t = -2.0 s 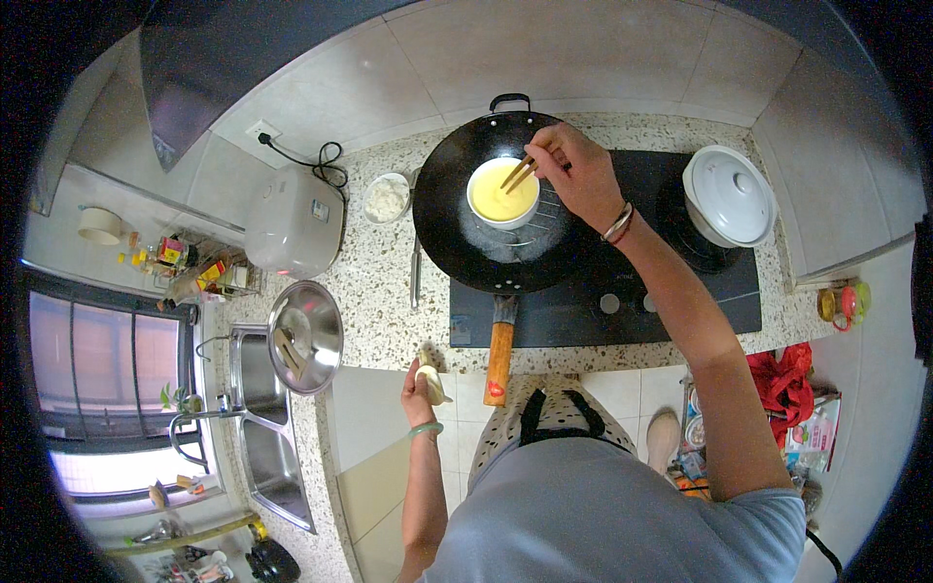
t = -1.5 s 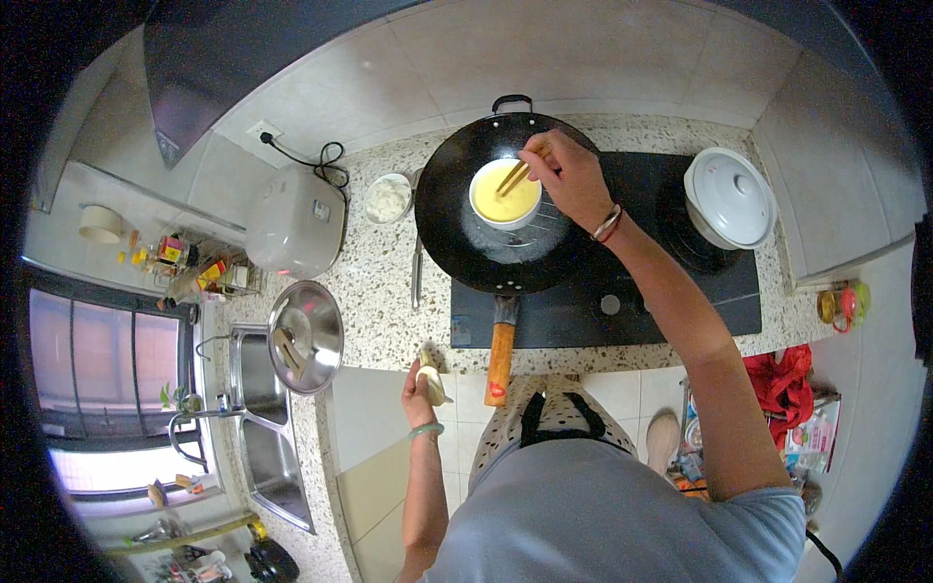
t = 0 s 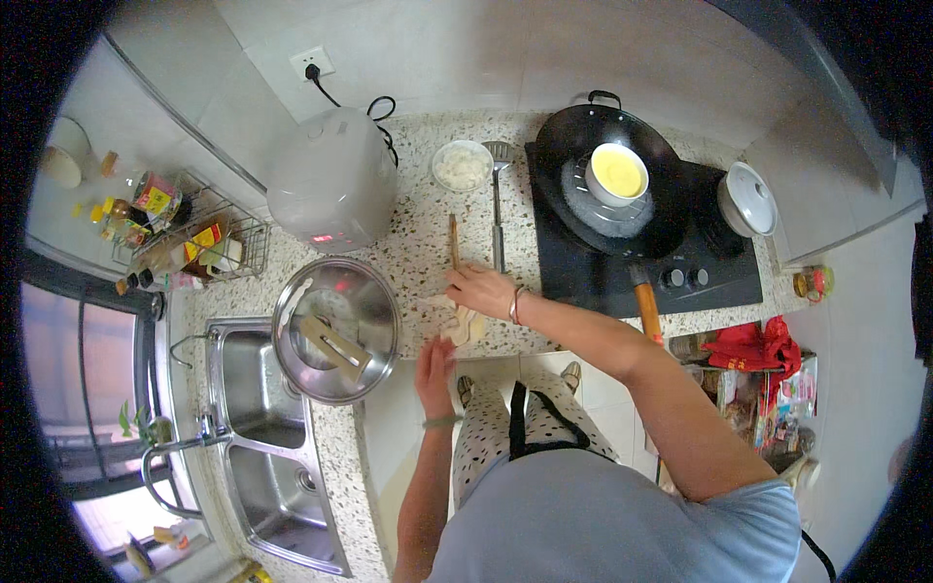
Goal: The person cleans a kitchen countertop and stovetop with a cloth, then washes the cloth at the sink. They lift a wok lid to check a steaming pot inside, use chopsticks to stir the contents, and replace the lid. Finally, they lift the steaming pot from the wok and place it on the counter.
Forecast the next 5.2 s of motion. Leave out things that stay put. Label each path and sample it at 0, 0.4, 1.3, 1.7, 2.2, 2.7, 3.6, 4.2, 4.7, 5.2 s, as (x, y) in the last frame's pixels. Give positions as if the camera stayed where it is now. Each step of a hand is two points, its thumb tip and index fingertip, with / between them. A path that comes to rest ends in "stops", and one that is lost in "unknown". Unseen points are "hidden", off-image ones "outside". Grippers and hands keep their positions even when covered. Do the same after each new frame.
pair of wooden chopsticks: (455, 254) (451, 260) (451, 260) (451, 260) (451, 260) (451, 260) (454, 249) (428, 212) stops
pale yellow cleaning cloth: (461, 322) (461, 322) (461, 322) (461, 322) (461, 322) (461, 322) (461, 322) (461, 322) (456, 255) (479, 306)
steel wok lid with glass center: (335, 329) (333, 331) (355, 310) (598, 183) (609, 180) stops
small white bowl of rice: (462, 166) (462, 166) (462, 166) (462, 166) (462, 166) (462, 166) (463, 169) (440, 153) stops
left hand: (438, 351)/(437, 337) (355, 388)/(367, 376) (388, 378)/(384, 349) (632, 220)/(632, 200) (637, 198)/(641, 194) (637, 204)/(629, 189) (468, 277)/(468, 266) (438, 244)/(444, 231) (433, 229)/(435, 214) (435, 243)/(421, 215)
right hand: (464, 298)/(456, 291) (406, 312)/(409, 310) (397, 342)/(394, 358) (656, 203)/(628, 218) (657, 187)/(638, 202) (658, 185)/(640, 197) (481, 190)/(474, 194) (465, 275)/(464, 262) (463, 253)/(464, 233) (493, 315)/(481, 296)

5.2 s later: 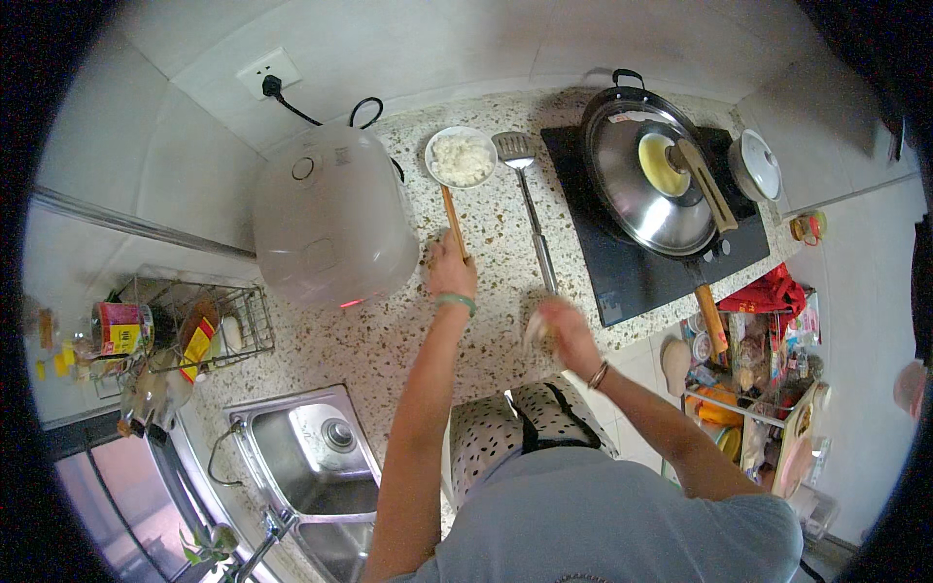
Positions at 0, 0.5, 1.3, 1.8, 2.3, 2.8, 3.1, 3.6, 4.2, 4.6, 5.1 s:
pair of wooden chopsticks: (456, 233) (457, 275) (326, 372) (322, 360) (334, 359) stops
pale yellow cleaning cloth: (541, 325) (519, 313) (463, 356) (589, 247) (638, 278) (642, 284) (665, 287) (740, 288) (728, 249) (737, 225) (746, 217)
left hand: (468, 260)/(445, 230) (462, 331)/(440, 320) (358, 373)/(366, 388) (359, 360)/(349, 368) (365, 374)/(355, 376) (524, 378)/(513, 374) (595, 367)/(586, 360) (624, 375)/(615, 365) (658, 366)/(652, 356) (720, 329)/(715, 321) (713, 328)/(707, 333)
right hand: (552, 329)/(539, 313) (520, 338)/(509, 317) (471, 384)/(448, 378) (591, 261)/(590, 234) (651, 284)/(642, 271) (636, 301)/(636, 274) (676, 299)/(665, 286) (746, 292)/(744, 283) (722, 268)/(724, 253) (734, 241)/(733, 226) (748, 227)/(746, 213)

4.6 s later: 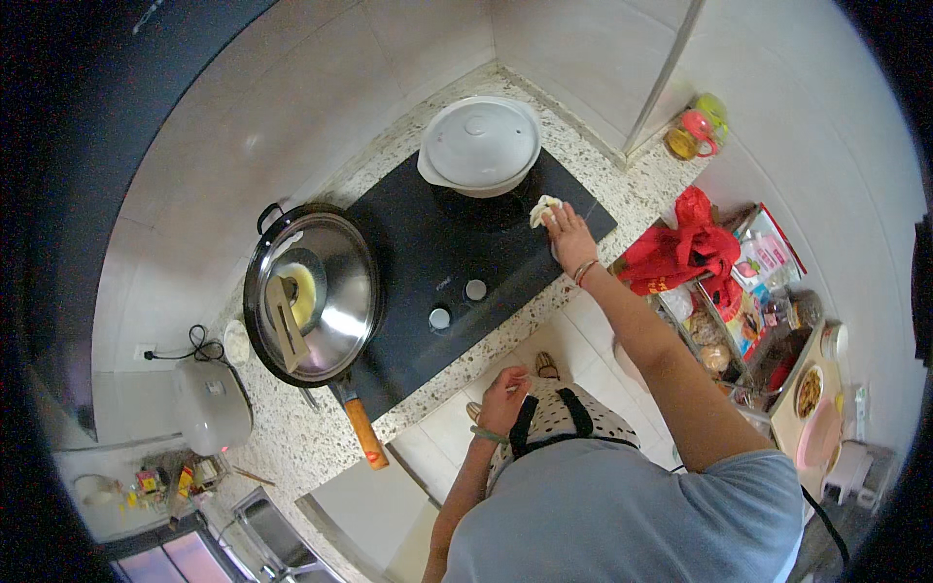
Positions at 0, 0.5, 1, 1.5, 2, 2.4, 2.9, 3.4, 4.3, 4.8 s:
pale yellow cleaning cloth: (547, 213) (580, 181) (613, 242) (462, 362) (422, 473) (405, 487) (410, 502) (339, 568) (310, 551) (296, 572)
left hand: (528, 382)/(523, 371) (521, 382)/(524, 386) (519, 388)/(523, 387) (470, 435)/(473, 433) (401, 475)/(401, 470) (359, 506)/(363, 502) (383, 518)/(380, 513) (339, 562)/(325, 534) (327, 577)/(321, 580) outside
right hand: (556, 234)/(547, 215) (592, 190)/(580, 174) (604, 263)/(605, 243) (468, 391)/(456, 377) (411, 468)/(406, 462) (421, 443)/(416, 440) (398, 481)/(394, 473) (341, 574)/(336, 568) (285, 517)/(279, 509) (270, 542)/(273, 538)

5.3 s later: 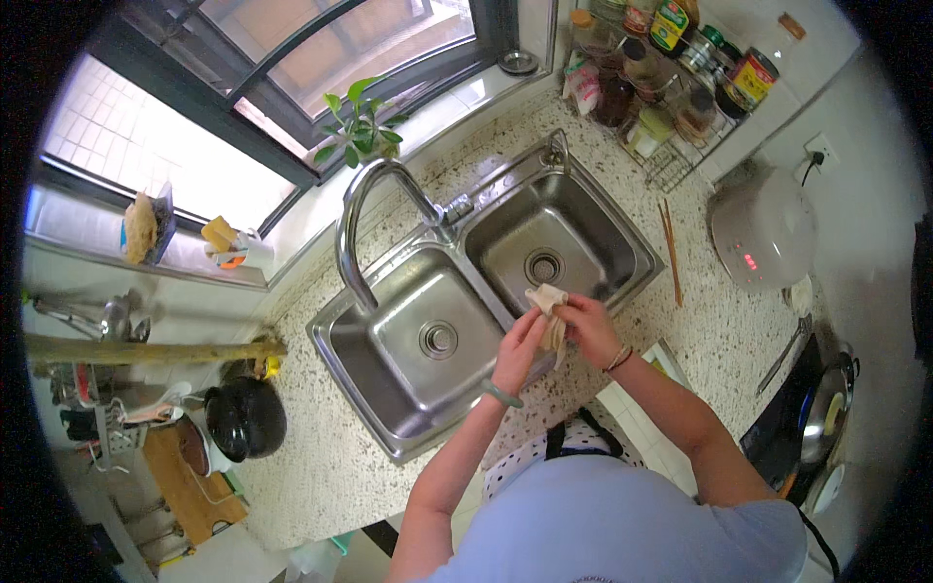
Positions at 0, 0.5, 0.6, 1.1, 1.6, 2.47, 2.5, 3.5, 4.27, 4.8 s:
pale yellow cleaning cloth: (550, 310) (513, 168) (516, 171) (468, 211) (461, 253) (442, 269) (438, 264) (330, 338) (338, 201) (415, 252)
left hand: (539, 320)/(539, 307) (515, 199)/(515, 196) (512, 218)/(512, 217) (470, 265)/(466, 259) (462, 295)/(454, 291) (448, 298)/(456, 287) (440, 288)/(449, 277) (337, 348)/(344, 338) (364, 272)/(371, 261) (430, 260)/(436, 251)
right hand: (559, 307)/(550, 299) (515, 184)/(518, 164) (512, 194)/(519, 174) (473, 240)/(471, 221) (471, 274)/(464, 262) (452, 285)/(453, 274) (443, 277)/(444, 262) (339, 346)/(336, 344) (357, 216)/(339, 210) (426, 265)/(417, 250)

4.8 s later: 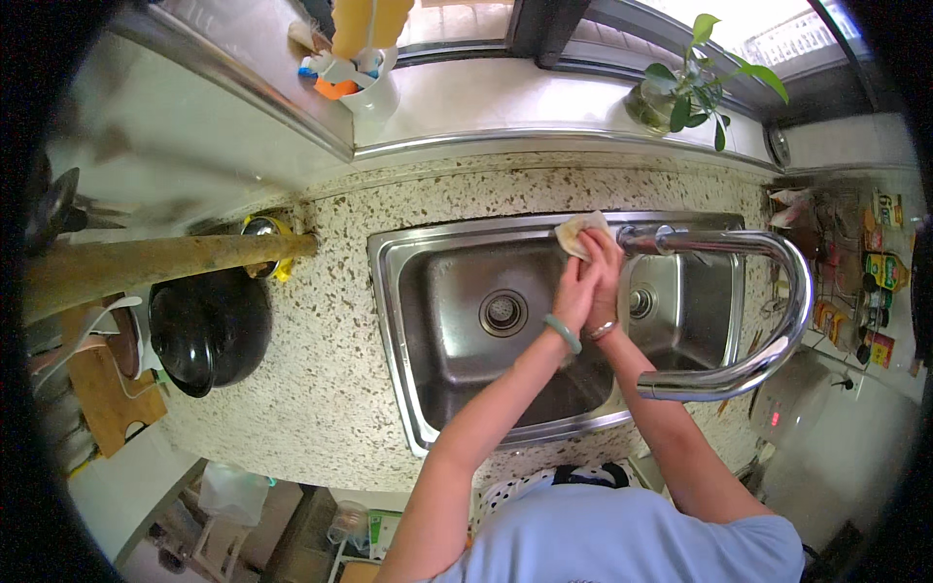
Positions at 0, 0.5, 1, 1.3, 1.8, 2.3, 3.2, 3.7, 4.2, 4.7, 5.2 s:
pale yellow cleaning cloth: (582, 235) (405, 255) (421, 395) (448, 428) (651, 386) (536, 458) (391, 355) (347, 284) (341, 430) (416, 410) (411, 358)
left hand: (599, 262)/(598, 246) (413, 296)/(412, 273) (445, 437)/(437, 416) (451, 470)/(422, 452) (630, 442)/(632, 418) (524, 459)/(518, 427) (400, 367)/(386, 336) (363, 298)/(343, 266) (365, 447)/(338, 422) (419, 425)/(418, 399) (405, 377)/(419, 348)
right hand: (585, 258)/(588, 235) (409, 294)/(395, 263) (435, 429)/(414, 407) (463, 455)/(448, 447) (654, 401)/(649, 393) (546, 471)/(537, 449) (363, 414)/(365, 370) (322, 344)/(319, 299) (357, 484)/(331, 457) (425, 470)/(416, 439) (399, 411)/(418, 366)

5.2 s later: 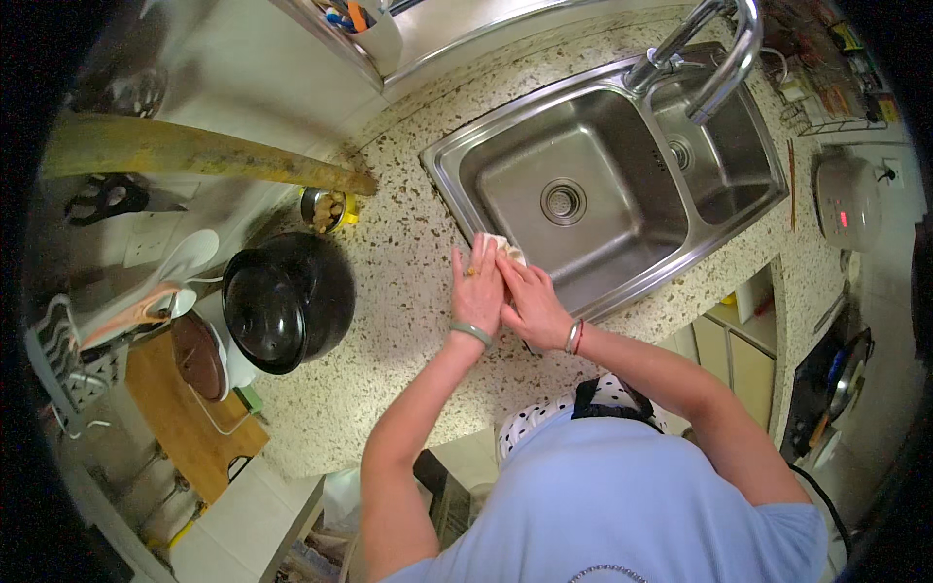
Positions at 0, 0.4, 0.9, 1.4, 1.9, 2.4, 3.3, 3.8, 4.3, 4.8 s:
pale yellow cleaning cloth: (496, 254) (453, 184) (506, 270) (584, 300) (682, 241) (679, 191) (691, 219) (681, 219) (756, 342) (791, 380)
left hand: (497, 281)/(499, 248) (462, 206)/(462, 173) (506, 293)/(505, 260) (583, 320)/(575, 303) (674, 267)/(682, 233) (675, 207)/(662, 173) (670, 238)/(683, 214) (679, 239)/(691, 221) (769, 329)/(760, 329) (777, 399)/(776, 385)
right hand: (503, 306)/(505, 253) (463, 229)/(463, 176) (516, 317)/(510, 267) (588, 334)/(580, 306) (686, 278)/(691, 243) (679, 223)/(684, 182) (698, 249)/(696, 219) (738, 343)/(741, 323) (779, 387)/(795, 374) (804, 381)/(807, 368)

